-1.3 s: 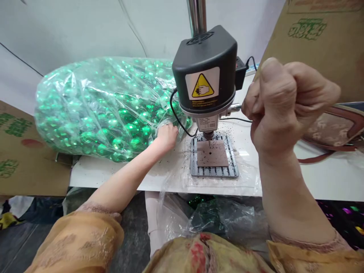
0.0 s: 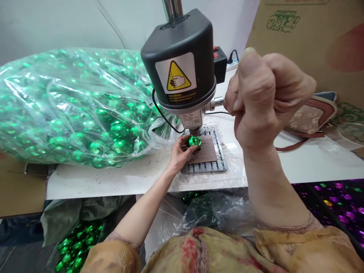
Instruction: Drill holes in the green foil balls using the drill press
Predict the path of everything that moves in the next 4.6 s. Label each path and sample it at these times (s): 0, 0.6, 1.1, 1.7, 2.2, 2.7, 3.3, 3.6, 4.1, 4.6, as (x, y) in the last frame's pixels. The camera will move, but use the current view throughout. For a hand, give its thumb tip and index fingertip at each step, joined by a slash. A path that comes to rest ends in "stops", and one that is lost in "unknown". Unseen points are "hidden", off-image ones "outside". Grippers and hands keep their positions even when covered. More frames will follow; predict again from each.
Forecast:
green foil ball: (195, 142) (200, 146) (200, 146) (200, 146) (197, 197) hidden hidden hidden hidden hidden
green foil ball: hidden hidden hidden hidden hidden hidden (170, 135) (187, 146) (193, 141) (200, 144)
metal drill press lever: (224, 100) (224, 101) (222, 108) (223, 113) (220, 102) (221, 102) stops
left hand: (198, 145)/(191, 136) (205, 151)/(197, 140) (205, 151)/(197, 140) (205, 151)/(197, 140) (201, 208)/(204, 201) (164, 132)/(170, 130) (175, 141)/(173, 131) (182, 143)/(183, 138) (194, 141)/(187, 137) (202, 148)/(195, 137)

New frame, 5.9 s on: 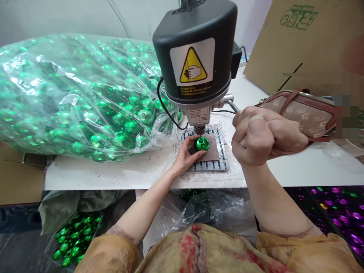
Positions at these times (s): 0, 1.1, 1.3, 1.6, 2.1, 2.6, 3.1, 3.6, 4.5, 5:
green foil ball: (202, 144) (192, 200) hidden hidden hidden hidden hidden hidden hidden hidden
green foil ball: hidden hidden hidden hidden hidden hidden (178, 143) (193, 141) (201, 145) (202, 144)
metal drill press lever: (234, 108) (237, 98) (238, 98) (240, 97) (240, 96) (241, 96) (244, 93) (244, 96) (242, 98) (235, 105)
left hand: (206, 151)/(199, 138) (191, 212)/(196, 204) (177, 162)/(186, 160) (163, 127)/(165, 125) (161, 128)/(160, 125) (156, 132)/(160, 128) (174, 137)/(177, 134) (195, 138)/(191, 134) (207, 150)/(199, 137) (207, 149)/(200, 137)
right hand: (249, 121)/(259, 144) (278, 32)/(261, 99) (277, 33)/(260, 101) (275, 40)/(259, 101) (274, 42)/(259, 103) (276, 44)/(260, 106) unknown

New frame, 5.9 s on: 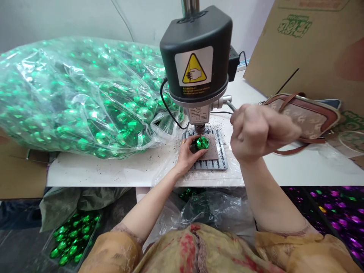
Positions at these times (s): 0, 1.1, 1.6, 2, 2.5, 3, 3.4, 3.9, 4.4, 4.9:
green foil ball: hidden hidden hidden hidden hidden (175, 133) (191, 142) (199, 143) (202, 144) (202, 144)
metal drill press lever: (232, 108) (233, 98) (234, 97) (236, 98) (234, 97) (233, 98) (234, 97) (238, 95) (235, 96) (231, 102)
left hand: (207, 149)/(200, 136) (162, 126)/(165, 123) (164, 129)/(162, 128) unknown
right hand: (243, 108)/(250, 136) (258, 51)/(252, 102) (261, 52)/(255, 104) (260, 58)/(253, 105) (259, 58)/(255, 106) (264, 58)/(252, 109) (264, 60)/(254, 108) (259, 58)/(259, 111) (260, 59)/(261, 109) (256, 88)/(256, 125)

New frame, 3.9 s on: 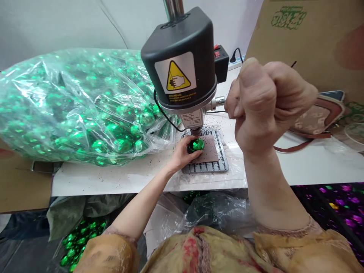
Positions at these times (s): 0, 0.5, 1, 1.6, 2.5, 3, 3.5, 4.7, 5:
green foil ball: hidden hidden hidden hidden hidden hidden hidden (169, 129) (182, 144)
metal drill press lever: (225, 101) (223, 101) (221, 107) (222, 113) (218, 103) stops
left hand: (202, 150)/(198, 138) (207, 150)/(200, 139) (207, 150)/(199, 139) (207, 151)/(199, 140) (178, 168)/(186, 163) (165, 132)/(169, 127) unknown
right hand: (240, 62)/(251, 115) (242, 63)/(252, 113) (243, 93)/(250, 129) (234, 126)/(253, 146) (249, 42)/(244, 100) (247, 50)/(239, 104) (249, 52)/(236, 108) (247, 61)/(239, 115) (247, 61)/(241, 115)

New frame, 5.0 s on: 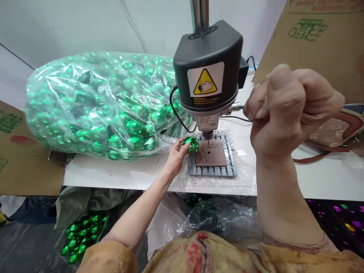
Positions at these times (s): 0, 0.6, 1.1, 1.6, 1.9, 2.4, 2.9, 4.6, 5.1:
green foil ball: (192, 145) (205, 145) (206, 146) (209, 149) (210, 149) (210, 149) (210, 149) hidden hidden
metal drill press lever: (243, 107) (247, 106) (247, 106) (247, 106) (245, 109) (241, 112) (241, 115) (244, 106) (245, 106)
left hand: (190, 140)/(187, 137) (208, 149)/(202, 139) (211, 152)/(204, 141) (215, 154)/(208, 142) (215, 155)/(207, 142) (215, 155)/(208, 142) (215, 155)/(208, 142) (174, 132)/(177, 126) (177, 131)/(179, 125)
right hand: (278, 71)/(261, 120) (275, 71)/(270, 117) (276, 72)/(272, 117) (277, 70)/(276, 118) (272, 88)/(271, 129) (265, 111)/(269, 140) (253, 127)/(267, 149) (275, 69)/(268, 118) (275, 76)/(269, 120)

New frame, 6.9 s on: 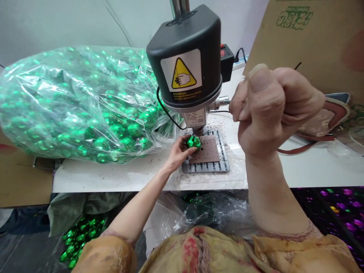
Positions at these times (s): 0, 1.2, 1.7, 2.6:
green foil ball: (193, 143) (202, 145) stops
metal drill press lever: (229, 102) (229, 100) (225, 105) (225, 109)
left hand: (197, 147)/(192, 135) (209, 152)/(200, 139) stops

